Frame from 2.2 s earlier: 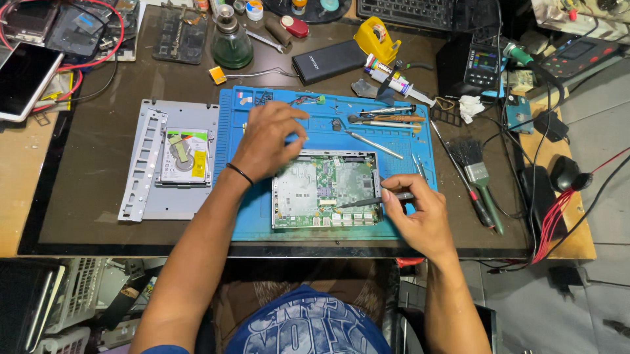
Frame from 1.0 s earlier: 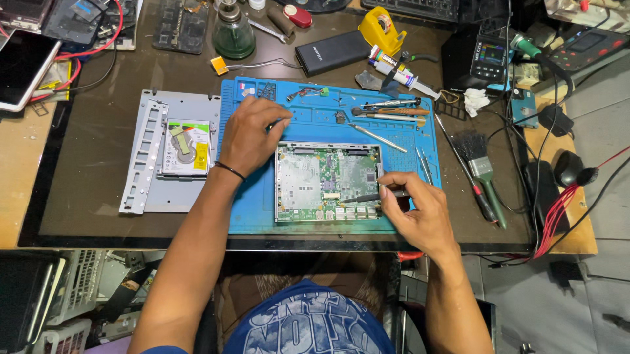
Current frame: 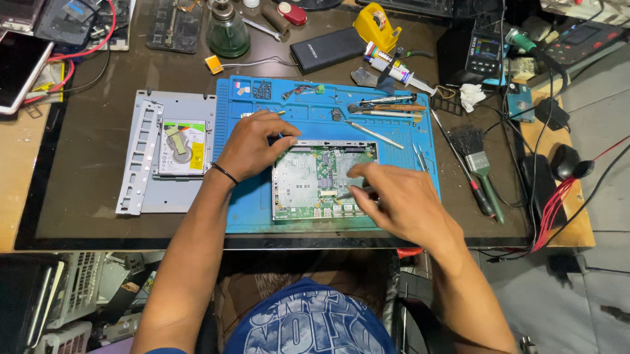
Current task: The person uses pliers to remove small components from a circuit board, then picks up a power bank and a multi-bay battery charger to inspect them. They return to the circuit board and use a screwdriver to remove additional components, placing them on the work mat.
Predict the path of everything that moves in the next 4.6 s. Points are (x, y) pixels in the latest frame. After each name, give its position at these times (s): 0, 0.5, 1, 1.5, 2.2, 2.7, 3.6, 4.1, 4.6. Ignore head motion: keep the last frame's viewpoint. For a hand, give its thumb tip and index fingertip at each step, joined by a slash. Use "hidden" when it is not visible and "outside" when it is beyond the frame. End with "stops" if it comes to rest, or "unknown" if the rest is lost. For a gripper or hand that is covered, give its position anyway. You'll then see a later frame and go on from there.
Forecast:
silver precision screwdriver: (359, 191) (346, 189) (349, 192) (355, 188) stops
left hand: (293, 137)/(300, 134) (294, 138)/(300, 134) (294, 138)/(300, 134) (294, 138)/(300, 134) (294, 138)/(299, 135) (295, 139)/(299, 135) (298, 145)/(299, 138) (292, 134)/(297, 131) (290, 159)/(292, 146)
right hand: (356, 184)/(350, 175) (344, 194)/(348, 192) (356, 187)/(357, 191) (354, 194)/(350, 183) (354, 186)/(349, 184) (350, 190)/(345, 175) (356, 187)/(352, 183) (357, 192)/(349, 179) (361, 185)/(358, 183)

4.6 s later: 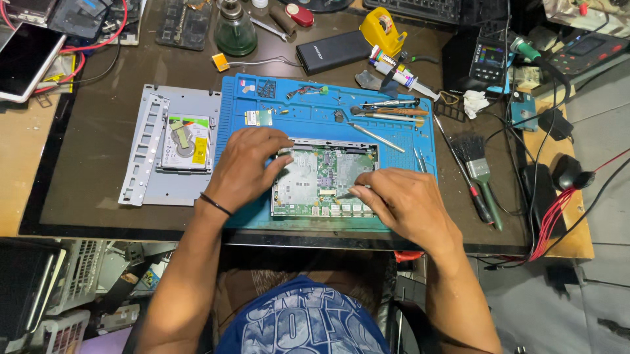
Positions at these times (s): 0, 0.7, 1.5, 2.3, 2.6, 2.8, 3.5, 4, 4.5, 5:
silver precision screwdriver: (350, 192) (367, 195) (409, 201) (385, 212) (387, 210) (387, 209) (362, 207) (354, 205) (325, 192) (329, 197)
small brass standoff: hidden (333, 202) (305, 155) (288, 114) (284, 115) stops
left hand: (290, 159)/(293, 146) (328, 205)/(327, 202) (298, 158)/(300, 154) (284, 119)/(284, 116) (281, 117)/(282, 112) (281, 117)/(284, 115) (279, 185)/(282, 181) (281, 210)/(282, 198) (290, 219)/(282, 192) (290, 219)/(283, 193)
right hand: (358, 186)/(355, 184) (368, 190)/(365, 181) (430, 192)/(434, 188) (405, 205)/(413, 197) (403, 203)/(413, 193) (401, 202)/(413, 190) (370, 201)/(374, 206) (363, 199)/(367, 204) (329, 194)/(327, 191) (341, 191)/(331, 188)

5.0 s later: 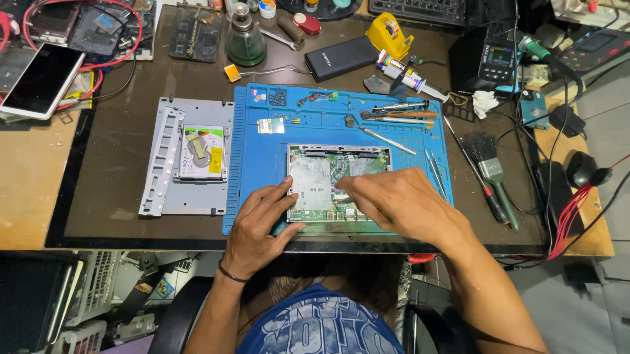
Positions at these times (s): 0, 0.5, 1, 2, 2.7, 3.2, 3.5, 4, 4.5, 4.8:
silver precision screwdriver: (346, 200) (348, 197) (351, 195) (356, 196) (360, 200) (420, 192) (415, 208) (401, 201) (333, 147) (314, 142)
small brass standoff: (332, 207) (332, 207) (332, 207) hidden (338, 204) (327, 189) (291, 121) (297, 116) (290, 121) (290, 121)
left hand: (306, 222)/(299, 197) (307, 223)/(299, 198) (305, 223)/(300, 199) (313, 208)/(307, 200) (337, 207)/(339, 204) (321, 192)/(324, 189) (286, 120)/(290, 118) (296, 121)/(294, 112) (285, 147)/(292, 143) (284, 149)/(292, 145)
right hand: (358, 193)/(348, 190) (346, 199)/(349, 198) (344, 203)/(342, 188) (355, 198)/(342, 185) (358, 198)/(354, 186) (431, 186)/(430, 180) (424, 203)/(426, 198) (413, 203)/(413, 202) (337, 138)/(342, 144) (311, 131)/(317, 136)

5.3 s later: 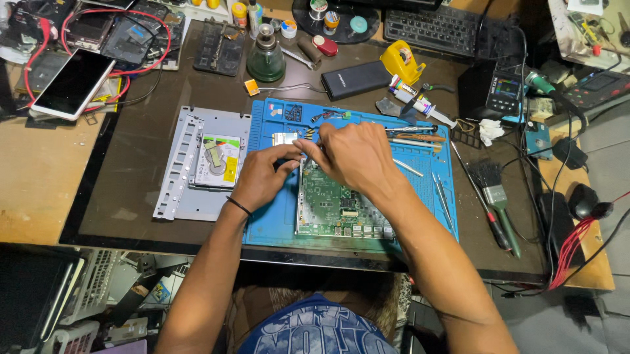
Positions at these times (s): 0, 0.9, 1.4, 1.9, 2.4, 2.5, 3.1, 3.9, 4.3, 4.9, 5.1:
silver precision screwdriver: (317, 146) (310, 145) (311, 150) (311, 149) (310, 152) (312, 152) (316, 150) (322, 154) (349, 153) (426, 213) (426, 214)
small brass standoff: hidden hidden hidden hidden hidden hidden hidden (304, 166) (308, 164) (312, 133) (313, 135)
left hand: (297, 162)/(304, 152) (297, 162)/(305, 153) (297, 163)/(302, 151) (297, 162)/(304, 157) (296, 166)/(304, 159) (298, 168)/(305, 162) (291, 169)/(304, 161) (301, 171)/(308, 163) (307, 166)/(309, 161) (309, 139)/(310, 135) (310, 139)/(312, 135)
right hand: (301, 140)/(335, 149) (308, 148)/(312, 144) (300, 159)/(306, 146) (310, 155)/(310, 144) (307, 151)/(308, 147) (303, 158)/(308, 143) (304, 153)/(313, 143) (322, 146)/(315, 130) (359, 143)/(360, 133) (446, 211)/(449, 211) (442, 213)/(447, 213)

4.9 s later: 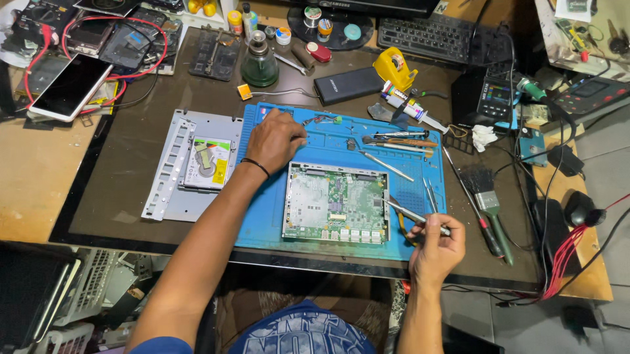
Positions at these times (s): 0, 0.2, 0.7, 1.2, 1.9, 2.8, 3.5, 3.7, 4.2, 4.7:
silver precision screwdriver: (417, 217) (417, 218) (369, 220) (317, 220) (290, 214) (286, 212) (284, 219) (285, 216) (293, 214) (307, 214)
left hand: (301, 142)/(302, 138) (302, 142)/(304, 138) (289, 182)/(293, 164) (284, 199)/(289, 187) (283, 200)/(289, 186) (287, 228)/(291, 207) (292, 231)/(285, 214) (293, 231)/(288, 214) (291, 231)/(283, 208) (293, 230)/(290, 215)
right hand: (436, 216)/(440, 216) (433, 218)/(438, 218) (380, 219)/(385, 217) (316, 217)/(323, 216) (290, 210)/(312, 205) (292, 221)/(292, 209) (292, 211)/(284, 207) (294, 213)/(294, 210) (281, 222)/(295, 211) (313, 209)/(301, 199)

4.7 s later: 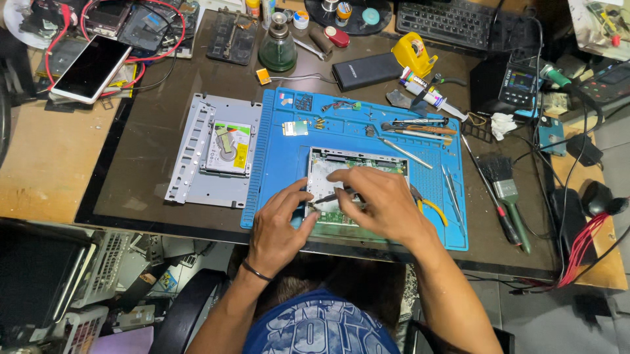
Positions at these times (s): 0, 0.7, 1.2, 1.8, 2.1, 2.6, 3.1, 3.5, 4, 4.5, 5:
silver precision screwdriver: (334, 197) (411, 202) (470, 220) (449, 217) (438, 210) (449, 192) (449, 160) (442, 157) (429, 152) stops
small brass standoff: (311, 205) (312, 201) (318, 152) (321, 125) (321, 125) hidden hidden hidden hidden hidden hidden
left hand: (315, 214)/(312, 199) (314, 205)/(312, 206) (317, 157)/(317, 157) (320, 127)/(322, 124) (320, 127)/(323, 124) (331, 125)/(335, 124) (337, 145)/(340, 147) stops
right hand: (339, 192)/(327, 182) (427, 199)/(429, 188) (487, 220)/(492, 218) (428, 226)/(445, 212) (419, 219)/(439, 206) (450, 201)/(456, 194) (451, 154)/(457, 154) (441, 151)/(450, 153) (427, 141)/(452, 150) (419, 149)/(425, 146) (427, 142)/(430, 143)

